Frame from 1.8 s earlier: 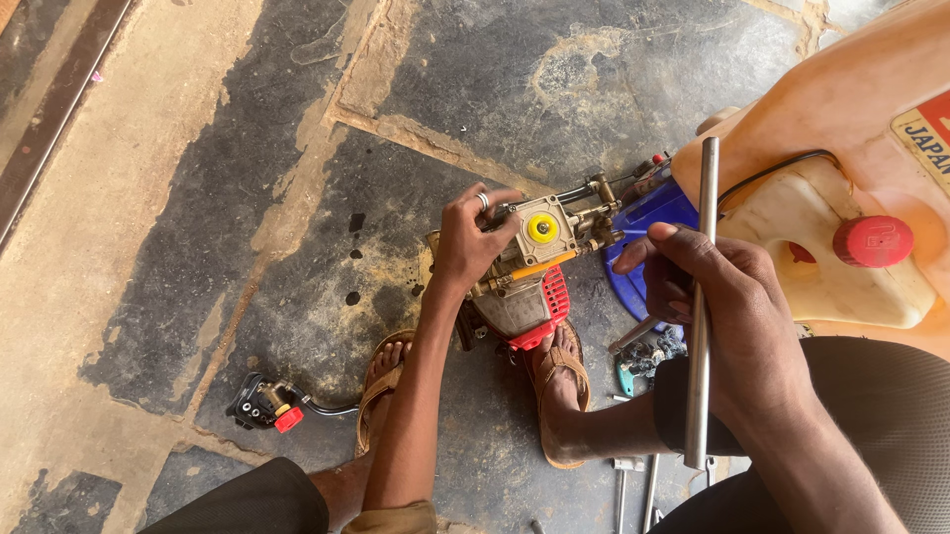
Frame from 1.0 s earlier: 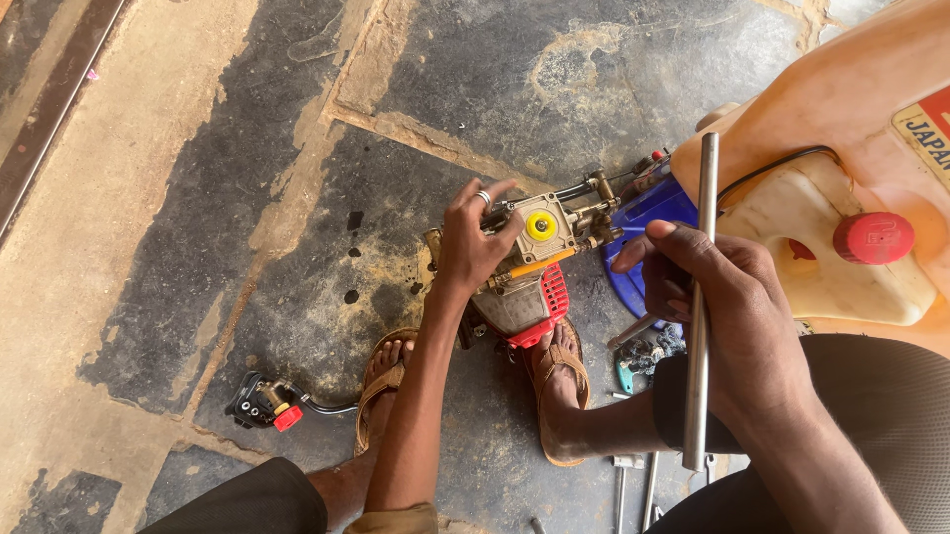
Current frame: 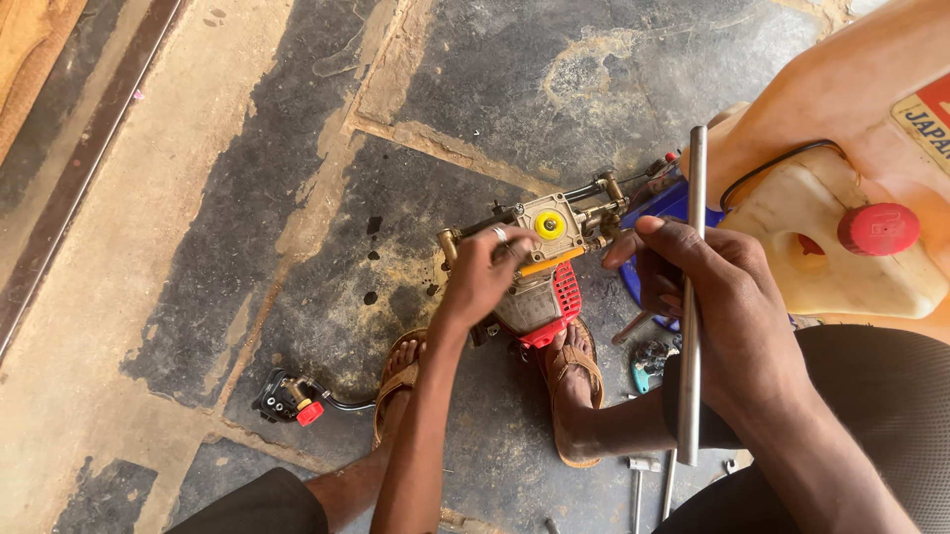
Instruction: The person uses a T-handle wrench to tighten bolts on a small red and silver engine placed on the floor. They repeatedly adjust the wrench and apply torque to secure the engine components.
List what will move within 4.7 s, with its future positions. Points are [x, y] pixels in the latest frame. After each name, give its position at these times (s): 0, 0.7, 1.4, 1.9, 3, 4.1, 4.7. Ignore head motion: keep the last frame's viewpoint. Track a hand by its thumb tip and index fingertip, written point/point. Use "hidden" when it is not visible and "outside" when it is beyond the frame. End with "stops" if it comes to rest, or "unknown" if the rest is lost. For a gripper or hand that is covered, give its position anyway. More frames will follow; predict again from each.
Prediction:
left hand: [527, 250]/[531, 242] [534, 257]/[529, 251] [537, 266]/[539, 256] [535, 265]/[531, 250] [546, 269]/[542, 241] [565, 263]/[550, 241] [554, 270]/[543, 241]
right hand: [651, 221]/[616, 263] [647, 234]/[615, 274] [655, 230]/[619, 272] [645, 237]/[616, 276] [642, 234]/[612, 276] [670, 230]/[642, 266] [656, 232]/[633, 267]

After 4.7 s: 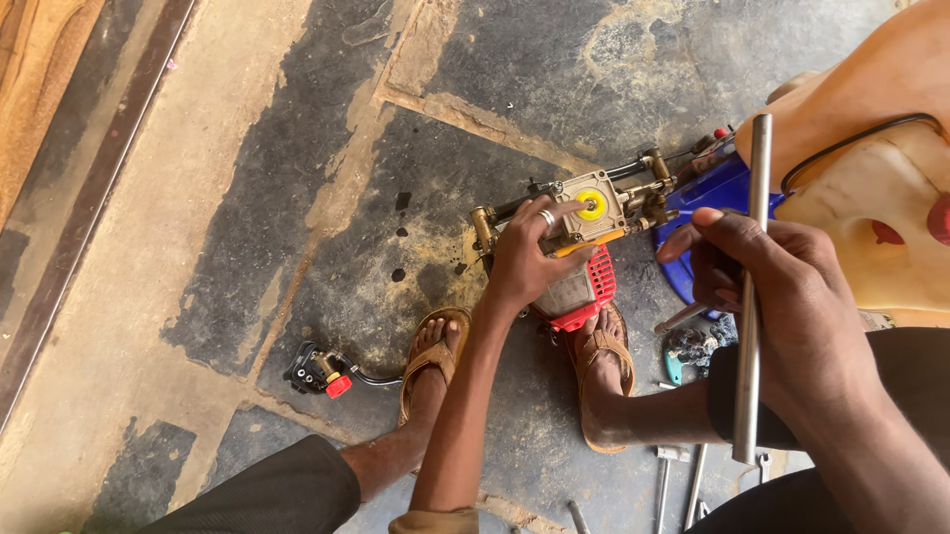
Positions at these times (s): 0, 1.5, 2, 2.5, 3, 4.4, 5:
silver T-handle socket wrench: [753, 288] [725, 278] [726, 285] [724, 284] [728, 288] stops
left hand: [588, 252]/[577, 222] [579, 249]/[566, 219] [582, 240]/[572, 232] [580, 248]/[573, 228] [569, 216]/[555, 196] [563, 197]/[547, 177] [561, 195]/[552, 177]
right hand: [711, 216]/[681, 253] [690, 212]/[656, 252] [689, 216]/[654, 257] [683, 216]/[653, 256] [687, 219]/[656, 259] [678, 225]/[653, 265] [679, 227]/[654, 264]

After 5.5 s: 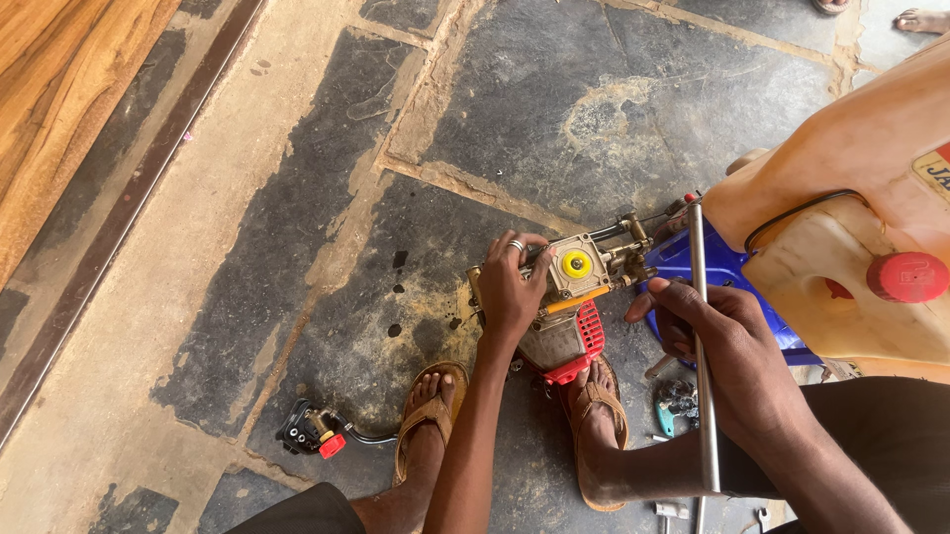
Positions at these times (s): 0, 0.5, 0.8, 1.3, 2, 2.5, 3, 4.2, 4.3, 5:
silver T-handle socket wrench: [702, 344] [701, 345] [700, 346] [701, 346] [699, 347] [693, 349] [699, 353] [725, 362] stops
left hand: [550, 249]/[541, 244] [550, 251]/[540, 237] [552, 249]/[539, 238] [552, 252]/[541, 247] [549, 250]/[545, 244] [476, 243]/[479, 229] [503, 233]/[511, 214] [603, 240]/[598, 235] [600, 244]/[597, 236] [599, 242]/[587, 237]
right hand: [658, 284]/[636, 321] [656, 284]/[637, 320] [655, 284]/[636, 321] [655, 284]/[635, 321] [654, 285]/[634, 324] [645, 285]/[624, 326] [647, 293]/[627, 333] [670, 300]/[647, 332] [675, 301]/[653, 332] [669, 303]/[647, 337]

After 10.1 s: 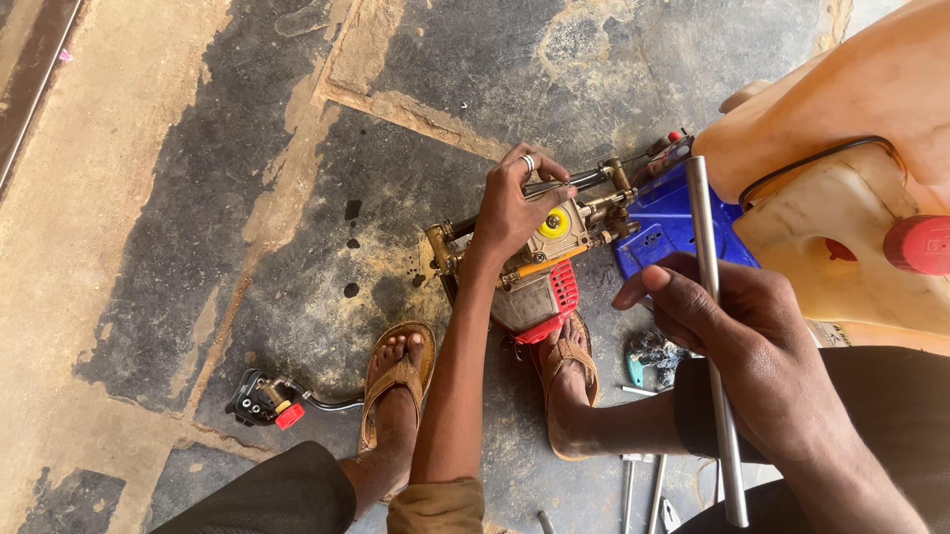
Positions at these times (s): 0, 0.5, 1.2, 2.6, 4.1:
silver T-handle socket wrench: [715, 340] [714, 341] [827, 315] [828, 317] [803, 323]
left hand: [572, 192]/[567, 180] [574, 192]/[572, 182] [546, 173]/[538, 151] [584, 239]/[581, 230] [578, 245]/[579, 232]
right hand: [654, 276]/[633, 306] [653, 277]/[631, 310] [785, 231]/[732, 264] [790, 223]/[732, 260] [753, 233]/[710, 282]

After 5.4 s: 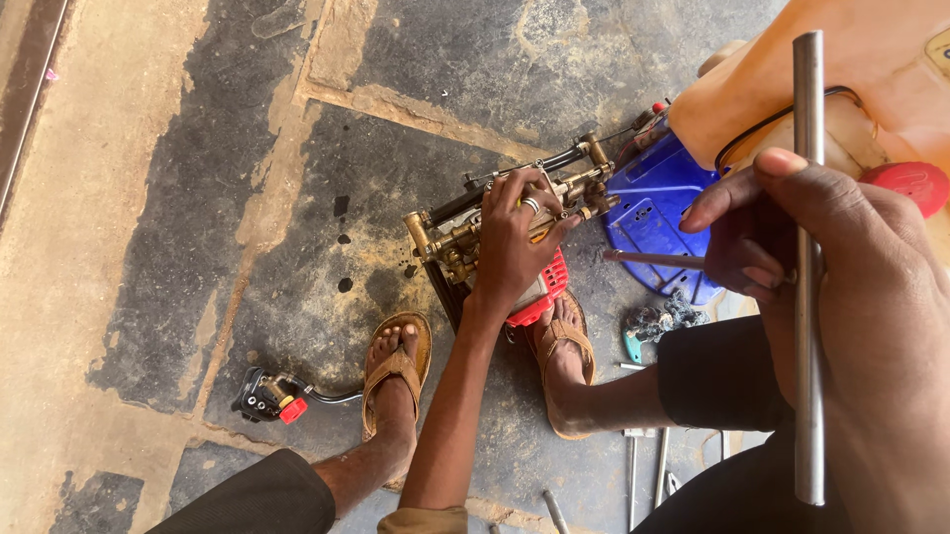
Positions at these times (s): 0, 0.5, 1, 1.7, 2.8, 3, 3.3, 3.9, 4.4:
silver T-handle socket wrench: [809, 270] [803, 271] [794, 276] [770, 274] [408, 145] [436, 148] [454, 184] stops
left hand: [580, 225]/[557, 212] [573, 231]/[565, 209] [574, 233]/[558, 203] [570, 244]/[582, 205] [463, 211]/[474, 210] [477, 210]/[484, 209] stops
right hand: [789, 164]/[724, 216] [786, 162]/[712, 215] [773, 165]/[694, 223] [746, 170]/[679, 226] [557, 171]/[549, 165] [555, 163]/[578, 167] [547, 165]/[571, 175] [539, 167]/[553, 163] [544, 161]/[561, 165]

